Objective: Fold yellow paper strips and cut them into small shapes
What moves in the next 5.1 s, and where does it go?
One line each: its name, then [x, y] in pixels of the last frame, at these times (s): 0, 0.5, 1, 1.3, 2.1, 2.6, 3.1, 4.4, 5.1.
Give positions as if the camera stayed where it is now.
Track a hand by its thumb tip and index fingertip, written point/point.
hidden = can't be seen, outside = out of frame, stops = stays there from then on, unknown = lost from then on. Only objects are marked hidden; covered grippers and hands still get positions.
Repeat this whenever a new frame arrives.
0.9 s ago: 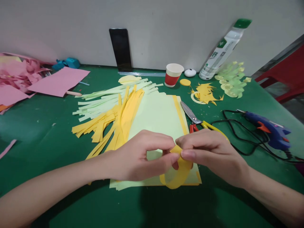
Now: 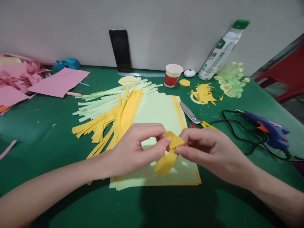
yellow paper strip: [171, 154] [175, 151] [175, 161] [175, 156] [176, 148] [146, 131] [150, 133] [148, 136] [149, 143]
left hand: [169, 139]/[162, 155] [172, 147]/[168, 157] [168, 153]/[164, 166] [172, 153]/[168, 168] [172, 148]/[174, 140] [175, 129]/[164, 133] [177, 132]/[164, 136] [178, 134]/[165, 139] [176, 133]/[167, 143]
right hand: [169, 148]/[182, 159] [170, 144]/[186, 158] [172, 155]/[195, 168] [173, 149]/[192, 166] [175, 144]/[184, 154] [173, 141]/[178, 151] [166, 142]/[175, 158] [166, 142]/[164, 161] [176, 133]/[171, 164]

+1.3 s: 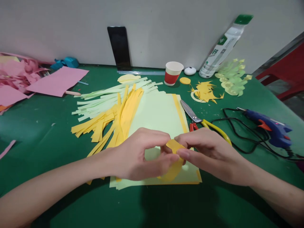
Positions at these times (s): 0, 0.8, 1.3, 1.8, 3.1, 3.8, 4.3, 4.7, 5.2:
yellow paper strip: [176, 156] [177, 147] [146, 130] [150, 132] [148, 135] [149, 143] [144, 129] [162, 111] [170, 124]
left hand: [173, 153]/[169, 168] [172, 147]/[175, 139] [175, 128]/[164, 132] [178, 132]/[164, 135] [178, 133]/[165, 138] [176, 132]/[167, 143] [177, 136]/[176, 138] [175, 134]/[175, 145] [178, 140]/[174, 145]
right hand: [173, 149]/[193, 166] [176, 143]/[185, 153] [173, 140]/[179, 150] [166, 141]/[176, 158] [167, 142]/[164, 161] [176, 133]/[172, 164] [177, 140]/[180, 154] [174, 142]/[181, 157] [176, 145]/[177, 155]

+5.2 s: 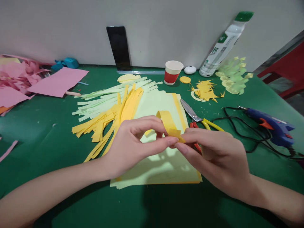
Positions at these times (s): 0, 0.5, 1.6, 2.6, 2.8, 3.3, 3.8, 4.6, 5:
yellow paper strip: [169, 124] [171, 128] [173, 131] [188, 129] [200, 129] [198, 129] [199, 130] [197, 136] [190, 132]
left hand: [177, 139]/[173, 144] [178, 140]/[173, 146] [179, 147]/[185, 151] [174, 144]/[178, 146] [176, 145]/[181, 148] [176, 143]/[179, 146] [176, 139]/[177, 148] [175, 146]/[170, 175] [172, 144]/[162, 167]
right hand: [175, 145]/[176, 154] [176, 148]/[180, 163] [179, 143]/[188, 172] [185, 140]/[184, 156] [183, 142]/[193, 161] [181, 140]/[200, 161] [179, 140]/[188, 160] [178, 148]/[179, 169] [179, 141]/[192, 161]

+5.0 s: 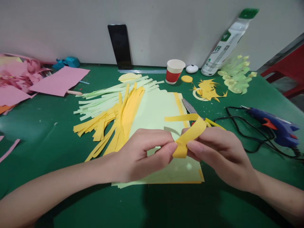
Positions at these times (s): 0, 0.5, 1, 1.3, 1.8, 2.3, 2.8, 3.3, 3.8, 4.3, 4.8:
yellow paper strip: [193, 132] [192, 127] [189, 127] [189, 128] [191, 126] [193, 126] [203, 121] [211, 132] [177, 117] [160, 123] [161, 124]
left hand: [175, 144]/[165, 167] [173, 136]/[162, 161] [172, 142]/[170, 167] [175, 141]/[173, 151] [177, 142]/[178, 147] [175, 141]/[182, 146] [176, 137]/[181, 126] [180, 137]/[183, 128] [178, 140]/[184, 143] [176, 135]/[180, 139] [177, 132]/[181, 135]
right hand: [182, 141]/[196, 162] [184, 141]/[180, 153] [184, 143]/[187, 152] [176, 144]/[186, 152] [179, 139]/[189, 146] [179, 138]/[191, 146] [198, 133]/[189, 150] [188, 138]/[185, 148] [180, 139]/[178, 142] [178, 138]/[182, 145] [181, 138]/[181, 141]

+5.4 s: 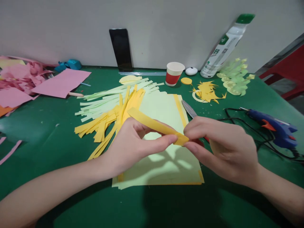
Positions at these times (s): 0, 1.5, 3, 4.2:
yellow paper strip: [159, 127] [169, 125] [192, 122] [188, 122]
left hand: [176, 138]/[184, 143] [174, 138]/[173, 148] [177, 137]/[179, 138] [178, 140]/[168, 150]
right hand: [182, 144]/[187, 150] [173, 145]/[186, 161] [180, 131]/[187, 142] [179, 137]/[186, 143]

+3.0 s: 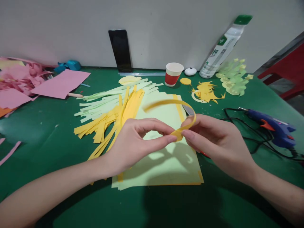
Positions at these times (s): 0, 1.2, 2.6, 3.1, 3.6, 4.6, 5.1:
yellow paper strip: [190, 123] [187, 123] [177, 167] [168, 122] [159, 127] [160, 124] [168, 122]
left hand: [176, 138]/[178, 139] [177, 141]/[167, 150] [172, 134]/[166, 153] [173, 134]/[168, 142] [176, 136]/[178, 138] [173, 133]/[174, 136] [167, 131]/[171, 139]
right hand: [179, 132]/[186, 142] [178, 138]/[185, 143] [181, 139]/[172, 149] [173, 141]/[174, 143] [182, 134]/[184, 143] [175, 136]/[174, 142] [178, 141]/[188, 154]

